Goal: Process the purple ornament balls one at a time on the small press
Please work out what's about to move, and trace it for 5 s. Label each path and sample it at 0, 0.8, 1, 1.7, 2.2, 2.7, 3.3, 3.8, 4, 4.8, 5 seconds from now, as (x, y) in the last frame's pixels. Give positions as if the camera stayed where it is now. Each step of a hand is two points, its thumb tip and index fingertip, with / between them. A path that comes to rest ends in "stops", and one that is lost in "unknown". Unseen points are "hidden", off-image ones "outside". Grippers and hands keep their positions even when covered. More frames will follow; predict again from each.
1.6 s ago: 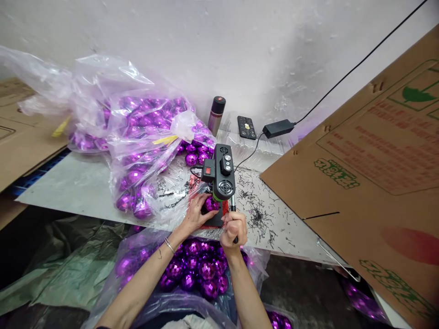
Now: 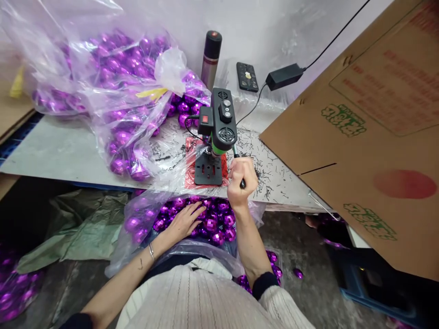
purple faceted ornament ball: (185, 120) (181, 121) (182, 117) (190, 162) (205, 160) (209, 165) (210, 165) (210, 165) (210, 166) (205, 180) (202, 205)
black press lever handle: (241, 176) (239, 179) (239, 179) (250, 169) (247, 172) (246, 173) (235, 181) (234, 182) (235, 182) (244, 176) (241, 177)
left hand: (199, 220)/(206, 208) (184, 116)/(179, 117) (189, 110)/(185, 118) (188, 157)/(188, 155) (209, 165)/(203, 155) (211, 171)/(205, 157) (212, 173)/(206, 159) (212, 172)/(206, 159) (211, 172)/(206, 159) (208, 189)/(202, 172) (205, 217)/(204, 194)
right hand: (239, 165)/(229, 178) (237, 169)/(229, 183) (235, 169)/(229, 183) (244, 150)/(238, 173) (241, 157)/(232, 171) (240, 158)/(232, 172) (233, 174)/(224, 183) (232, 177)/(223, 183) (233, 177)/(223, 184) (241, 163)/(231, 177) (238, 167)/(229, 181)

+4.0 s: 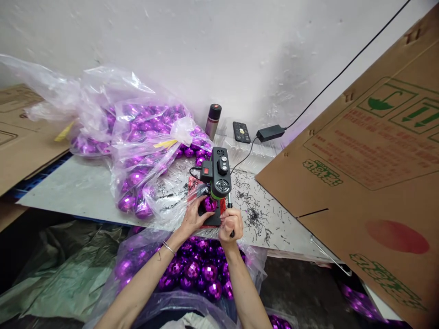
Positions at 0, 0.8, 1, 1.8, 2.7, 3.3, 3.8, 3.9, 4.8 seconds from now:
purple faceted ornament ball: (210, 205) (204, 220) (199, 248) (203, 253) stops
purple faceted ornament ball: hidden hidden hidden (170, 170) (192, 203) (207, 205) stops
black press lever handle: (232, 226) (239, 221) (237, 222) (235, 224) (244, 217) (243, 218) (239, 221) (237, 223) (232, 226)
left hand: (211, 211)/(207, 197) (207, 230)/(202, 210) (202, 262)/(202, 235) (176, 166)/(171, 165) (192, 200)/(192, 199) (212, 211)/(207, 198) (215, 211)/(210, 197) stops
right hand: (230, 220)/(221, 226) (236, 209)/(228, 222) (234, 212)/(226, 225) (232, 213)/(224, 226) (238, 201)/(232, 217) (238, 203)/(230, 220) (235, 209)/(227, 223) (233, 212)/(225, 224) (230, 221)/(221, 226)

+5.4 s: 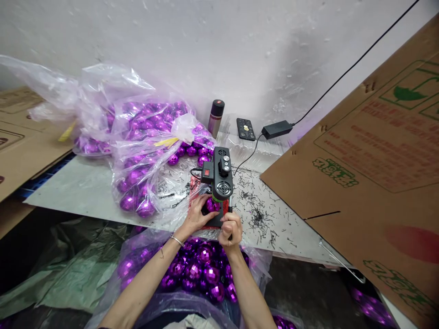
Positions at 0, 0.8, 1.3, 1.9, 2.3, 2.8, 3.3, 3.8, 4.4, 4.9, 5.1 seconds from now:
purple faceted ornament ball: (213, 206) (184, 251) hidden hidden hidden hidden hidden hidden hidden hidden hidden
purple faceted ornament ball: (174, 159) (174, 159) (174, 159) (179, 168) (188, 199) (208, 205) (210, 207) (200, 198) (210, 203) stops
black press lever handle: (230, 231) (241, 224) (240, 226) (239, 227) (244, 221) (243, 224) stops
left hand: (217, 211)/(213, 197) (188, 261)/(190, 239) (175, 186)/(179, 181) (186, 166)/(178, 159) (185, 197)/(191, 192) (212, 211)/(208, 197) (213, 213)/(210, 198) (201, 198)/(199, 190) (213, 208)/(208, 194) stops
right hand: (228, 224)/(220, 229) (238, 212)/(229, 225) (236, 213)/(228, 226) (235, 215)/(227, 227) (240, 207)/(231, 222) (238, 210)/(229, 222) stops

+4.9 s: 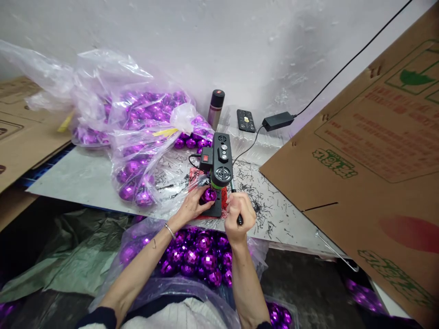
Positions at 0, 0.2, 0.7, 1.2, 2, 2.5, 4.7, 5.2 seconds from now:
purple faceted ornament ball: (209, 196) (210, 196) (211, 196) (211, 195) (210, 196) (185, 241) hidden hidden
black press lever handle: (239, 213) (238, 213) (231, 217) (230, 218) (242, 209) (236, 209) (240, 204) (240, 204)
left hand: (212, 202)/(211, 188) (213, 201)/(210, 186) (214, 202)/(211, 188) (215, 202)/(211, 188) (214, 202)/(211, 188) (186, 250)/(189, 232) (175, 271)/(188, 255) (175, 279)/(189, 259)
right hand: (234, 200)/(227, 214) (234, 201)/(225, 213) (230, 211)/(221, 217) (230, 213)/(220, 218) (238, 197)/(229, 211) (226, 206)/(229, 199) (199, 257)/(190, 235) unknown

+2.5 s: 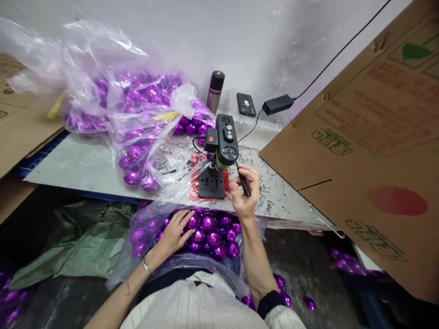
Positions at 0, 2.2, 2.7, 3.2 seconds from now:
left hand: (193, 229)/(195, 213) (182, 250)/(193, 235) (182, 256)/(195, 239) (186, 258)/(198, 242)
right hand: (234, 183)/(236, 176) (203, 237)/(194, 217) unknown

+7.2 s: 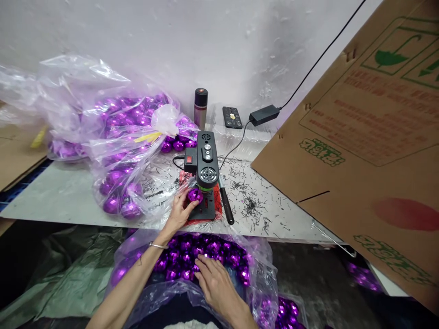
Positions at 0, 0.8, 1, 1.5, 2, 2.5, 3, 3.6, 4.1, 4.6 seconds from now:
purple faceted ornament ball: (195, 196) (202, 198) (203, 198) (204, 200) (205, 199) (204, 198) (204, 198) (188, 249) hidden hidden
black press lever handle: (227, 207) (227, 207) (227, 207) (223, 221) (223, 220) (222, 219) (221, 221) (229, 215) (227, 215) (225, 215)
left hand: (196, 200)/(192, 189) (206, 205)/(201, 188) (206, 206)/(201, 189) (206, 206)/(202, 189) (206, 206)/(202, 190) (206, 205)/(201, 190) (206, 205)/(202, 189) (197, 282)/(195, 245) (169, 153)/(168, 141) (169, 152)/(169, 150)
right hand: (197, 275)/(193, 261) (234, 234)/(246, 217) (215, 215)/(238, 194) (219, 211)/(210, 221) (219, 214)/(212, 222) (219, 214)/(212, 222) (219, 211)/(212, 222) (222, 203)/(215, 218) stops

